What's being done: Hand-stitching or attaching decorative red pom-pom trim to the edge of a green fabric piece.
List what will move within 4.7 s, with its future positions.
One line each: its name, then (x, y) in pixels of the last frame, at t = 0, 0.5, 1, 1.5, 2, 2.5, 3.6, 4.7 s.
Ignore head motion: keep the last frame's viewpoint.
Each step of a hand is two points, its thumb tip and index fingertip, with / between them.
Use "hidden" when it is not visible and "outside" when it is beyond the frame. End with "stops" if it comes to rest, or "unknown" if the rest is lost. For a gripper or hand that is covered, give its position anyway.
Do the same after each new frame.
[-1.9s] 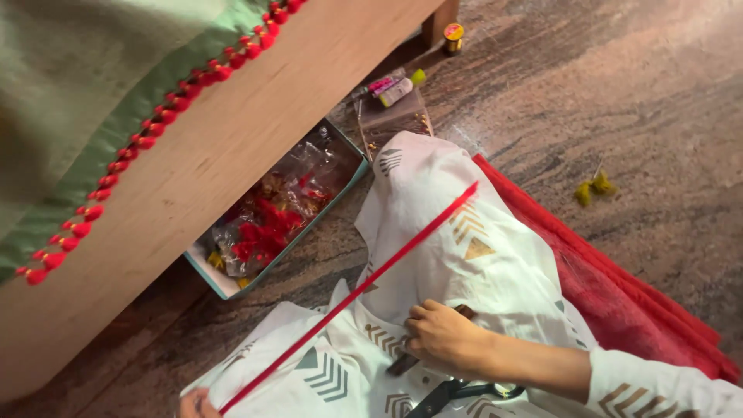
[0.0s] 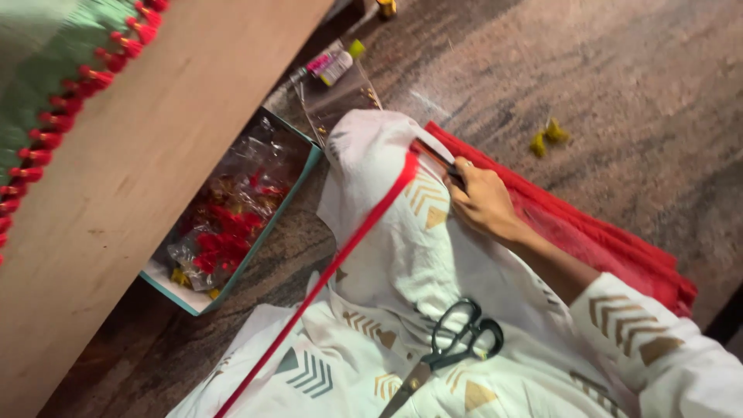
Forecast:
red thread bundle: hidden hidden (325, 295) (268, 339) (278, 366) (345, 308) (393, 236) (377, 286)
brown tortoiseshell comb: (447, 167) (473, 154) (470, 175) (459, 291) (459, 291) (459, 291) (459, 291) (451, 239)
right hand: (450, 180)/(454, 173) (469, 162)/(474, 169) (465, 176)/(470, 186) (322, 288)/(294, 268) (387, 234)/(387, 238) (422, 205)/(415, 209) (426, 110)/(415, 117) (433, 227)/(428, 205)

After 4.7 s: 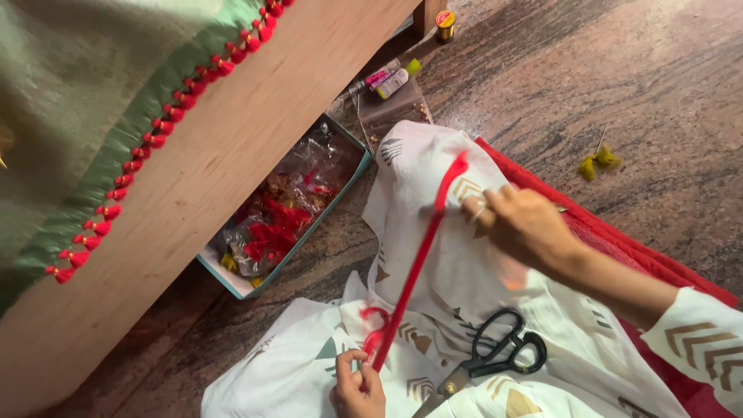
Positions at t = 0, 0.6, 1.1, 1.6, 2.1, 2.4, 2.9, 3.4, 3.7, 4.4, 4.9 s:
red thread bundle: (409, 284) (413, 287) (409, 289) (410, 292) (372, 309) (337, 315) (363, 293) (403, 283) (349, 280) (354, 279) (362, 273)
brown tortoiseshell comb: (493, 242) (504, 151) (496, 218) (486, 159) (446, 361) stops
left hand: (365, 364)/(362, 357) (372, 374)/(365, 351) (366, 372)/(362, 356) (366, 374)/(361, 356) (336, 326)/(328, 306) (270, 315)/(262, 298) (267, 343)/(259, 333) (366, 281)/(354, 261) (430, 228)/(423, 217) (440, 240)/(435, 219) (436, 264)/(419, 256)
right hand: (474, 229)/(472, 207) (501, 172)/(499, 167) (487, 200)/(476, 188) (496, 180)/(492, 170) (387, 330)/(363, 282) (378, 302)/(373, 301) (487, 209)/(480, 216) (460, 225)/(454, 226) (447, 250)/(463, 243) (449, 253)/(466, 244) (439, 263)/(423, 262)

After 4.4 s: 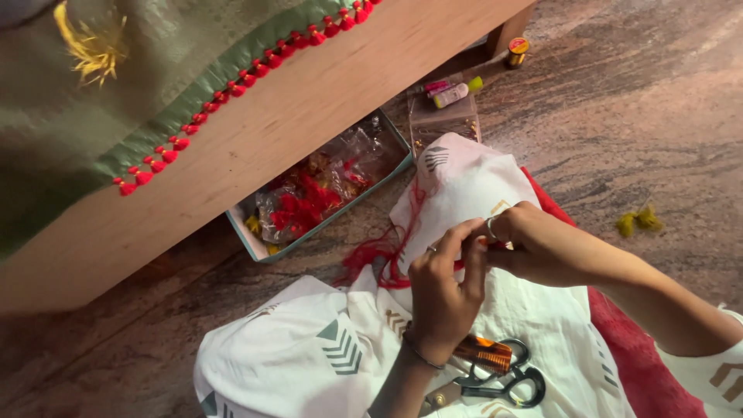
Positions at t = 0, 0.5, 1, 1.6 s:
red thread bundle: (385, 260) (396, 255) (425, 267) (399, 261)
left hand: (481, 240)/(479, 221) (471, 262)/(457, 251) (461, 281)/(438, 242) (487, 270)/(470, 253)
right hand: (478, 259)/(496, 256) (469, 265)/(453, 261) (469, 262)/(456, 262) (485, 257)/(467, 255)

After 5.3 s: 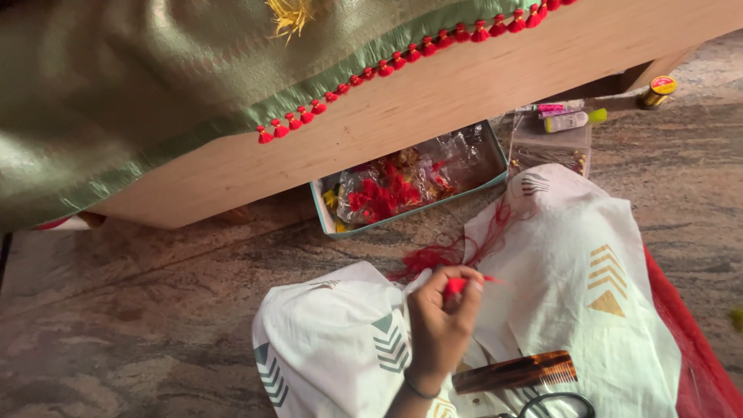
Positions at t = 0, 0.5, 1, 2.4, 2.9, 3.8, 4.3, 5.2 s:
red thread bundle: (439, 260) (464, 284) (450, 286) (378, 273) (382, 269) (386, 266) (388, 268) (399, 268)
black-handled scissors: (534, 410) (534, 417) outside (441, 274) (440, 267) (446, 263) (448, 269) (466, 262)
left hand: (476, 281)/(480, 285) (447, 260)/(452, 264) (417, 257)/(422, 261) (327, 229)/(329, 232) (329, 230)/(330, 237) (332, 224)/(336, 224) (335, 224)/(338, 222) (344, 225)/(345, 225)

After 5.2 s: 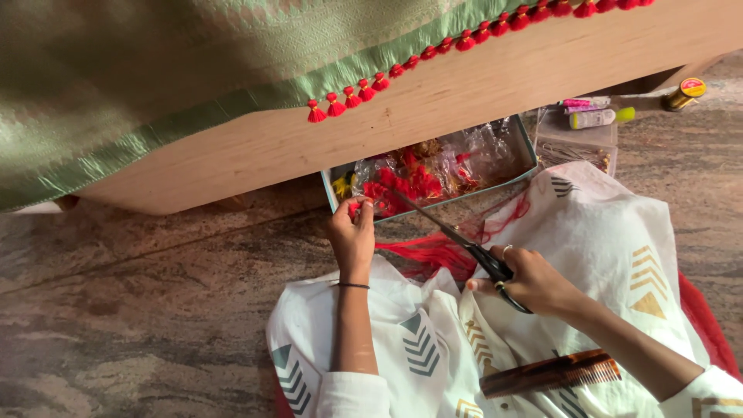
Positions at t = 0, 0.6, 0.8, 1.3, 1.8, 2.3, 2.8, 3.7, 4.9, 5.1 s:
red thread bundle: (424, 251) (433, 239) (446, 238) (439, 243) (412, 255) (401, 248) (408, 250) (413, 249) (421, 254) (423, 251)
black-handled scissors: (478, 252) outside outside (522, 417) stops
silver needle: hidden hidden hidden (736, 323) (412, 216) (420, 226) (422, 230) (426, 228) (417, 232) (414, 232)
left hand: (368, 201)/(367, 202) (367, 195)/(365, 198) (375, 196)/(370, 202) (404, 219)/(402, 218) (389, 227)/(393, 227) (404, 232)/(406, 235) (406, 230)/(409, 231) (410, 229)/(411, 230) (398, 224)/(400, 239) (395, 223)/(398, 233)
right hand: (472, 285)/(502, 277) outside outside (731, 345)/(731, 342) (433, 227)/(429, 228) (434, 231)/(440, 237) (435, 233)/(444, 237) (443, 230)/(447, 233) (426, 238)/(436, 244) (424, 239)/(433, 245)

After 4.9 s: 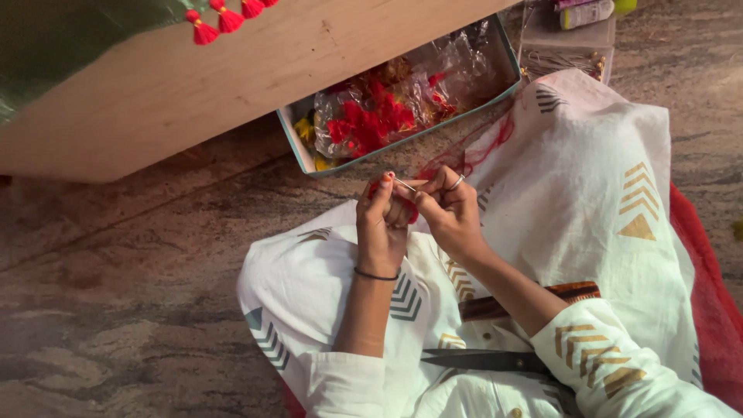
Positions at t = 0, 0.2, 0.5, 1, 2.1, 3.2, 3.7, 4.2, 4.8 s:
red thread bundle: (412, 209) (414, 206) (411, 211) (410, 206) (424, 200) (402, 206) (404, 213) (406, 215) (400, 208)
silver needle: (406, 186) (403, 185) (405, 184) (413, 175) (437, 179) (402, 184) stops
left hand: (385, 178)/(387, 194) (381, 178)/(385, 189) (381, 178)/(390, 176) (395, 179)/(400, 177) (418, 184)/(420, 185) (381, 177)/(387, 177) (378, 178)/(381, 187) (380, 178)/(385, 183) (386, 179)/(390, 179)
right hand: (416, 191)/(428, 196) (414, 192)/(424, 198) (418, 191)/(428, 195) (430, 182)/(440, 188) (453, 180)/(468, 178) (418, 193)/(426, 201) (412, 195)/(418, 200) (413, 195)/(419, 200) (413, 192)/(409, 177)

